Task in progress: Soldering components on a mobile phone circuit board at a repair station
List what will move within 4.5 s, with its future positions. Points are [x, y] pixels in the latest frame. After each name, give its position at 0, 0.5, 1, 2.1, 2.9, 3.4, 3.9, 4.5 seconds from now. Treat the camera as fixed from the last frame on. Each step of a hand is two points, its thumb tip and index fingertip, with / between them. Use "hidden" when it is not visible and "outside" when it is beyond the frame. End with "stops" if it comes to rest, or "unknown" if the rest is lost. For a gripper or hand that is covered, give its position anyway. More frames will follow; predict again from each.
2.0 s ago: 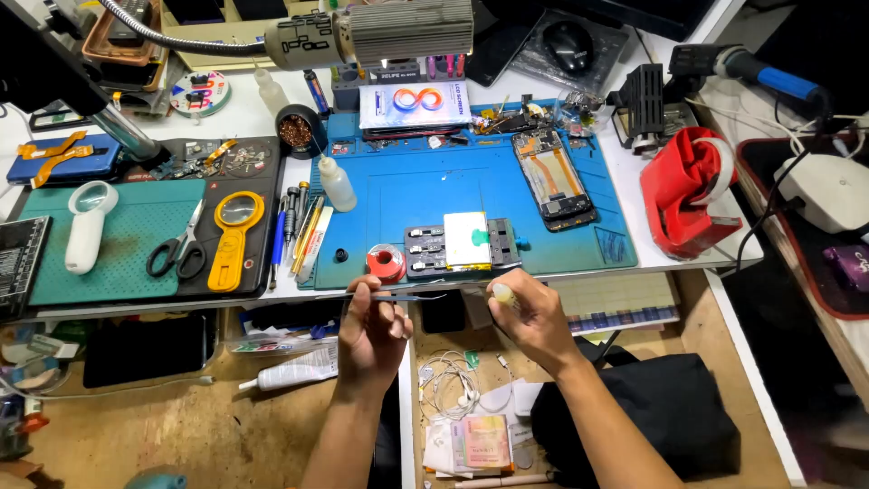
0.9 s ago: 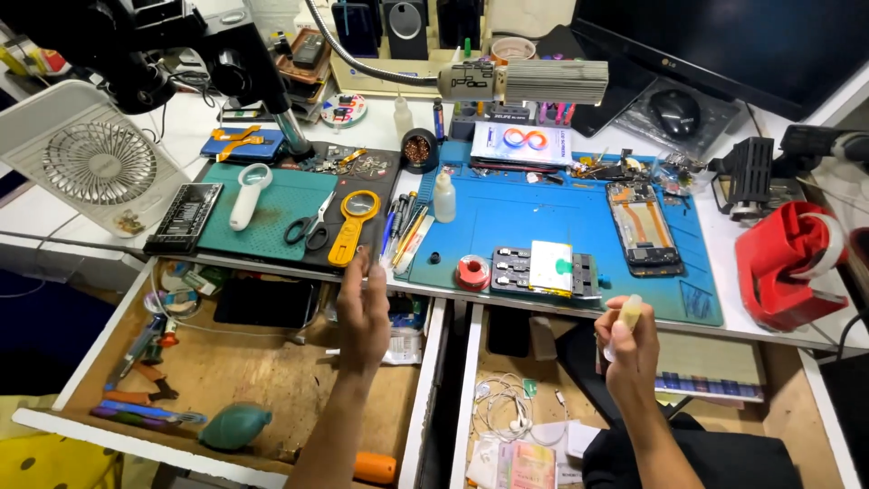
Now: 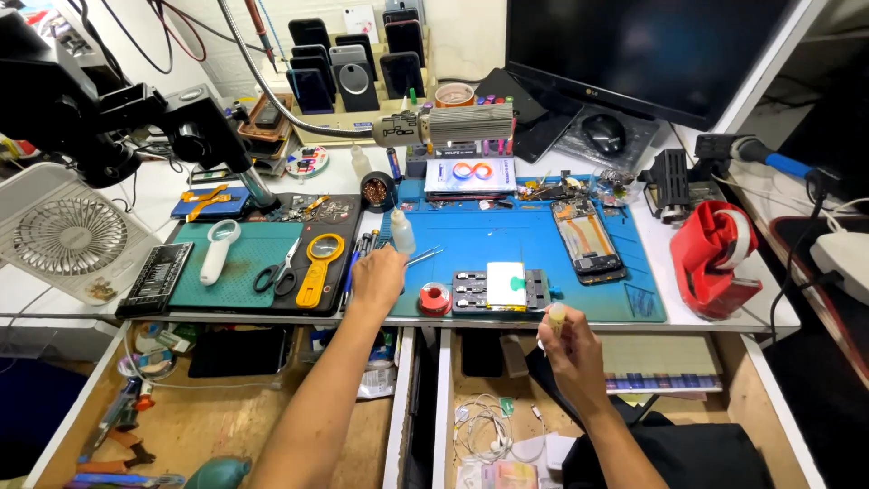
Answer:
flux syringe: [555, 321] [572, 317] [575, 315] [526, 344] stops
small black syringe cap: [400, 287] [400, 287] [396, 275] [489, 329] [494, 329] [492, 329] [495, 332] [499, 332]
left hand: [400, 268]/[397, 270] [412, 295]/[396, 275] [405, 279]/[396, 276] [490, 335]/[489, 324] [492, 338]/[493, 317] [492, 338]/[491, 314] [494, 341]/[493, 316] [500, 340]/[496, 317]
right hand: [541, 330]/[544, 316] [548, 323]/[562, 315] [560, 313]/[565, 313] [523, 351]/[520, 332] [516, 352]/[515, 332] stops

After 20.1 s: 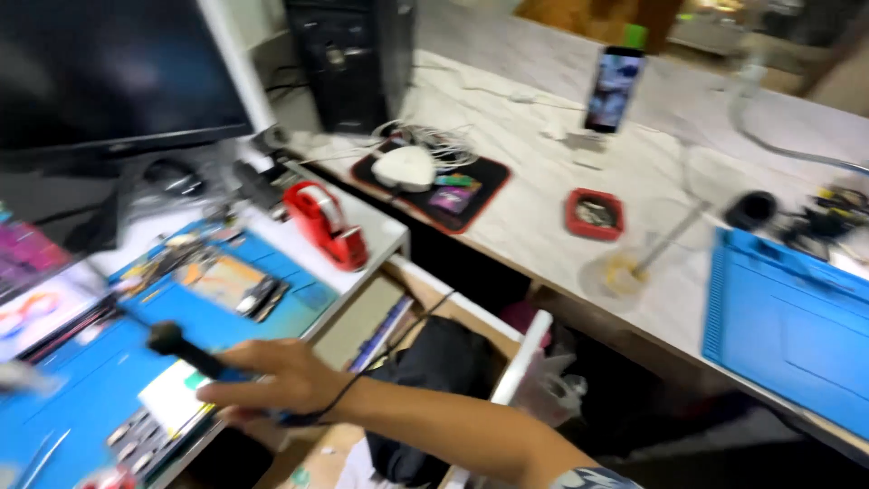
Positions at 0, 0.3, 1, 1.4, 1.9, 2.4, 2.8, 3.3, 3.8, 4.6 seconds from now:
metal tweezers: [38, 462] [38, 462] [38, 462] [38, 462] [38, 462] outside [1, 443] outside [163, 452] [159, 457]
blue and black soldering iron: [197, 357] [255, 344] [259, 346] [265, 334] [270, 348] [269, 343] [269, 334] [275, 334] [279, 336] [301, 340]
right hand: [222, 407]/[205, 393] [268, 405]/[250, 380] [264, 395]/[254, 358] [278, 382]/[276, 329] [284, 370]/[271, 336] [297, 356]/[274, 337] [306, 337]/[279, 322] [304, 330]/[273, 324] [313, 327]/[282, 326] [331, 320]/[298, 328]

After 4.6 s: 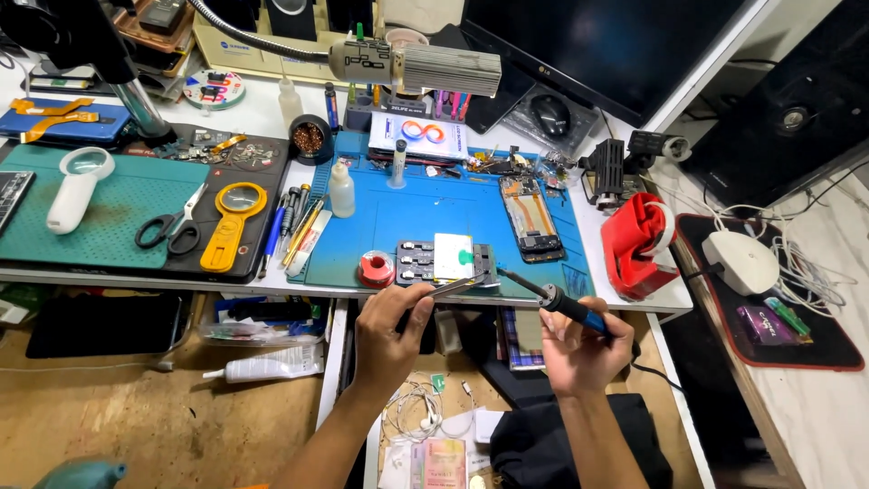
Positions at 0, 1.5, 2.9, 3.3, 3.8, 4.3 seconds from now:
metal tweezers: [449, 288] [349, 254] [318, 222] stops
blue and black soldering iron: [573, 310] [604, 312] [609, 310] [614, 306] [664, 326] [613, 327]
left hand: [429, 300]/[435, 288] [348, 273]/[349, 270] [465, 444]/[465, 441] outside/[483, 478] outside outside
right hand: [609, 320]/[584, 301] [594, 330]/[606, 307] [603, 332]/[624, 298] [615, 330]/[623, 296] [639, 337]/[647, 311] [589, 320]/[610, 313]

